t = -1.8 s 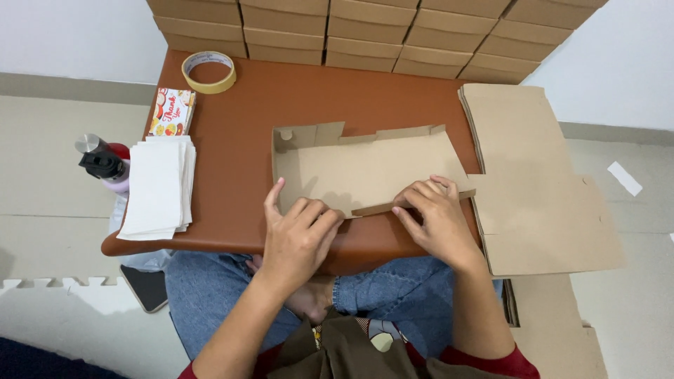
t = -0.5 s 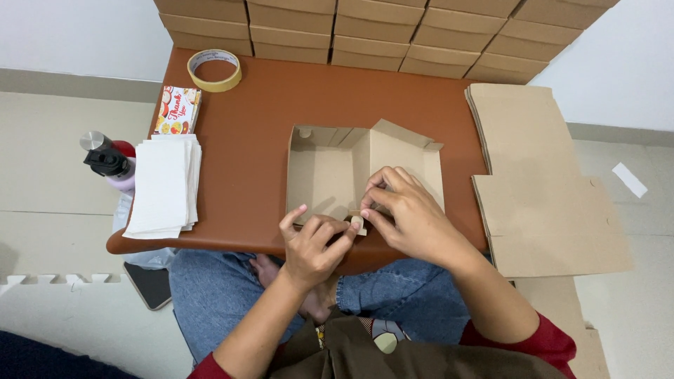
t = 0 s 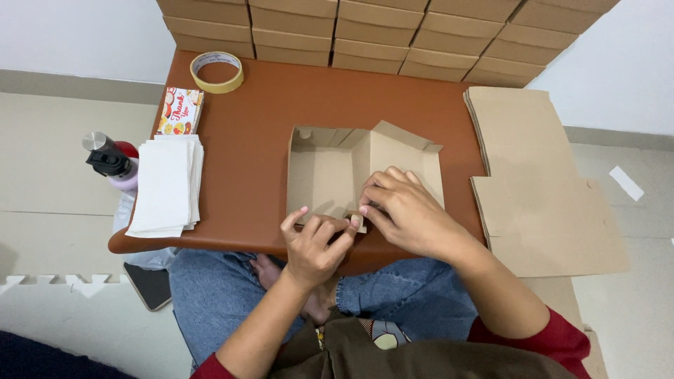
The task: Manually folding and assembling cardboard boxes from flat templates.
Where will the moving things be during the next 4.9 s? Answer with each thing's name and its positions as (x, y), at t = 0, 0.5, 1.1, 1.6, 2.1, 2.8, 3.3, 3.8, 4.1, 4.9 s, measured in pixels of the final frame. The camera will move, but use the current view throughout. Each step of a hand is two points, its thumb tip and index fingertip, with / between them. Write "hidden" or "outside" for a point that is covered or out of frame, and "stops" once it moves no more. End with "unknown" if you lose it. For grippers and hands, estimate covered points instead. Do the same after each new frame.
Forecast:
left hand: (350, 222)/(351, 231) (349, 221)/(351, 228) (355, 216)/(347, 211) (350, 209)/(347, 200) (305, 221)/(322, 219) (350, 207)/(352, 201) (373, 210)/(367, 209) (371, 210)/(365, 213) (372, 213)/(371, 212) (372, 215)/(377, 209)
right hand: (370, 210)/(368, 214) (366, 211)/(364, 215) (366, 200)/(357, 206) (372, 220)/(362, 210) (417, 168)/(399, 172) (391, 233)/(387, 234) (373, 232)/(376, 237) (377, 228)/(379, 238) (386, 221)/(388, 231) (384, 221)/(389, 218)

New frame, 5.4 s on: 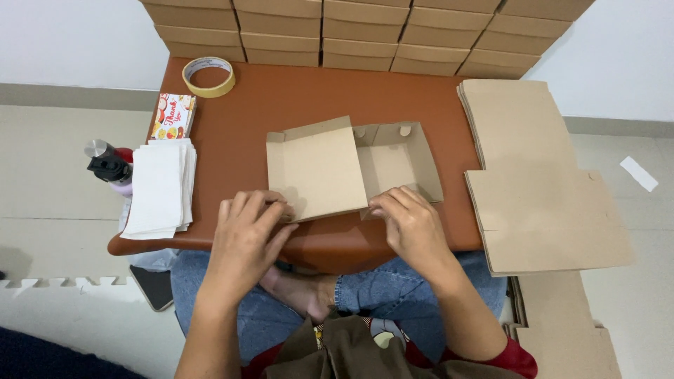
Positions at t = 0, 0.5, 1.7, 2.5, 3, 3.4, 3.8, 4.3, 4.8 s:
brown cardboard box with hinged lid: (353, 171) (349, 166) (353, 169) (356, 168) (353, 168) (351, 186) (347, 176) (342, 172) (336, 171)
left hand: (292, 228)/(288, 215) (287, 230)/(289, 223) (290, 233)/(290, 227) (313, 232)/(309, 230) (320, 246)/(318, 239) (284, 250)/(298, 226) (371, 240)/(370, 231) (387, 239)/(382, 236) (381, 237)/(379, 249)
right hand: (377, 207)/(371, 210) (338, 227)/(336, 206) (320, 238)/(324, 241) (324, 225)/(325, 234) (332, 237)/(328, 239) (407, 246)/(395, 258) (479, 174)/(467, 158) (402, 226)/(404, 228) (398, 227)/(396, 228)

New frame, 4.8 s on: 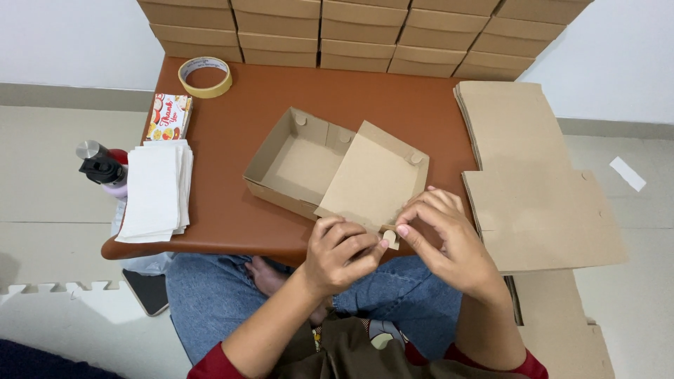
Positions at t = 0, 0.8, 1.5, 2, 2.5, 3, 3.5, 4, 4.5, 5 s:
brown cardboard box with hinged lid: (337, 174) (336, 174) (337, 169) (325, 169) (328, 168) (342, 158) (326, 155) (327, 142) stops
left hand: (383, 239)/(380, 251) (380, 237)/(376, 253) (379, 236)/(380, 240) (379, 232)/(385, 220) (380, 226)/(377, 222) (314, 219)/(300, 198) (315, 219)/(315, 202) (203, 218)/(199, 197) (125, 233)/(113, 215) (144, 226)/(95, 189)
right hand: (400, 229)/(398, 230) (397, 234)/(395, 235) (395, 233)/(392, 235) (395, 223)/(385, 215) (396, 213)/(390, 220) (426, 172)/(423, 179) (337, 244)/(335, 207) (287, 230)/(281, 213) (162, 224)/(154, 220) (162, 195)/(156, 195)

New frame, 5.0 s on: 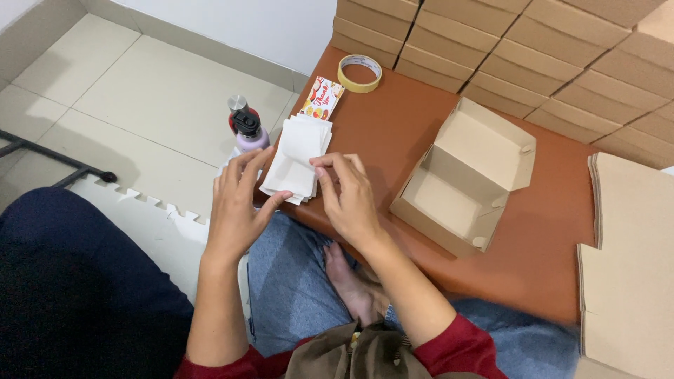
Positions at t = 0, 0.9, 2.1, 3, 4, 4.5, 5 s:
brown cardboard box with hinged lid: (464, 176) (464, 176) (470, 180) (474, 180) (476, 224) (470, 225) (481, 219)
white paper napkin: (295, 158) (455, 200) (438, 203) (454, 211) hidden hidden hidden
left hand: (292, 192)/(272, 148) (429, 169)/(443, 164) (444, 142)/(435, 131) (440, 143)/(434, 144) (403, 237)/(436, 203) (410, 243)/(428, 224) (422, 245)/(427, 222)
right hand: (319, 172)/(313, 169) (487, 219)/(484, 220) (454, 228)/(460, 207) (522, 192)/(517, 179) (501, 286)/(511, 237) (498, 271)/(500, 249) (499, 279)/(516, 250)

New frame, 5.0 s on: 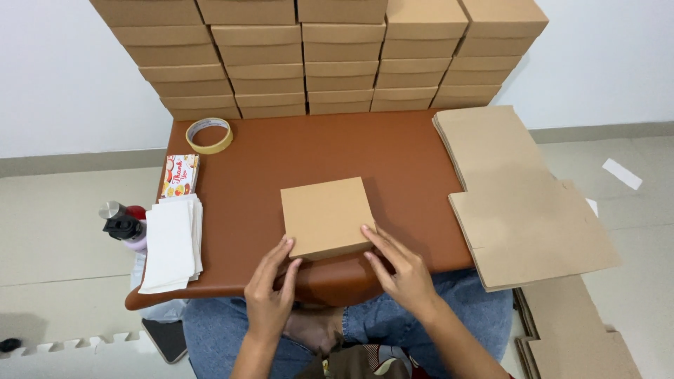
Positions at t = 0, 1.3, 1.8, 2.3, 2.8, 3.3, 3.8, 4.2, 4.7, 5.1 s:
brown cardboard box with hinged lid: (327, 218) outside outside hidden hidden hidden hidden hidden hidden hidden
flat cardboard box template: (509, 195) (509, 195) (509, 195) (509, 195) (497, 193) (502, 194) (502, 192) (506, 191) (508, 182) (481, 180)
left hand: (297, 263)/(288, 242) (385, 9)/outside (417, 143)/(414, 131) (483, 285)/(484, 255) (473, 265)/(474, 254) (481, 255)/(479, 251) (483, 252)/(483, 244) (492, 231)/(494, 234) (470, 213)/(493, 216) (404, 246)/(415, 241)
right hand: (370, 257)/(365, 229) (451, 39)/outside (478, 169)/(475, 145) (491, 285)/(492, 252) (494, 265)/(487, 256) (507, 265)/(507, 263) (504, 269)/(510, 265) (508, 270)/(521, 245) (571, 258)/(569, 237) (530, 280)/(507, 252)

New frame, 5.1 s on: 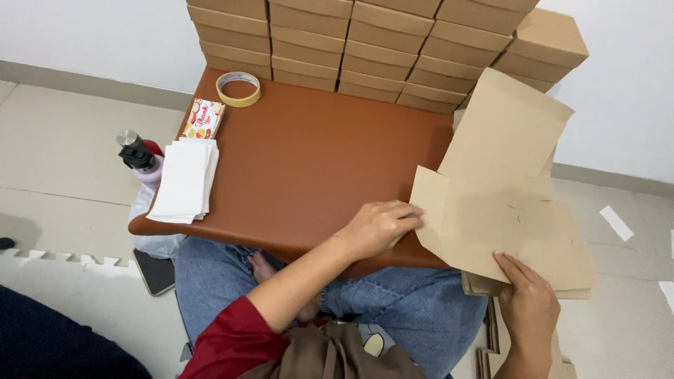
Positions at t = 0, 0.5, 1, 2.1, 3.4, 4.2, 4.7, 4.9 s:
flat cardboard box template: (495, 181) (473, 179) (467, 183) (332, 169) (337, 163) (327, 157) (327, 185) (337, 168)
flat cardboard box template: (548, 230) (548, 230) (574, 216) (516, 205) (502, 193) stops
left hand: (406, 225)/(418, 223) (396, 212)/(408, 211) (382, 196)/(399, 195) (250, 227)/(268, 220) (282, 211)/(265, 172) (300, 238)/(276, 187) (262, 228)/(270, 220) (275, 187)/(260, 159)
right hand: (515, 286)/(500, 256) (516, 254)/(596, 258) (493, 220)/(489, 192) (548, 166)/(561, 156) (378, 228)/(375, 213) (355, 231)/(368, 197) (406, 253)/(402, 240) (394, 214)/(424, 185)

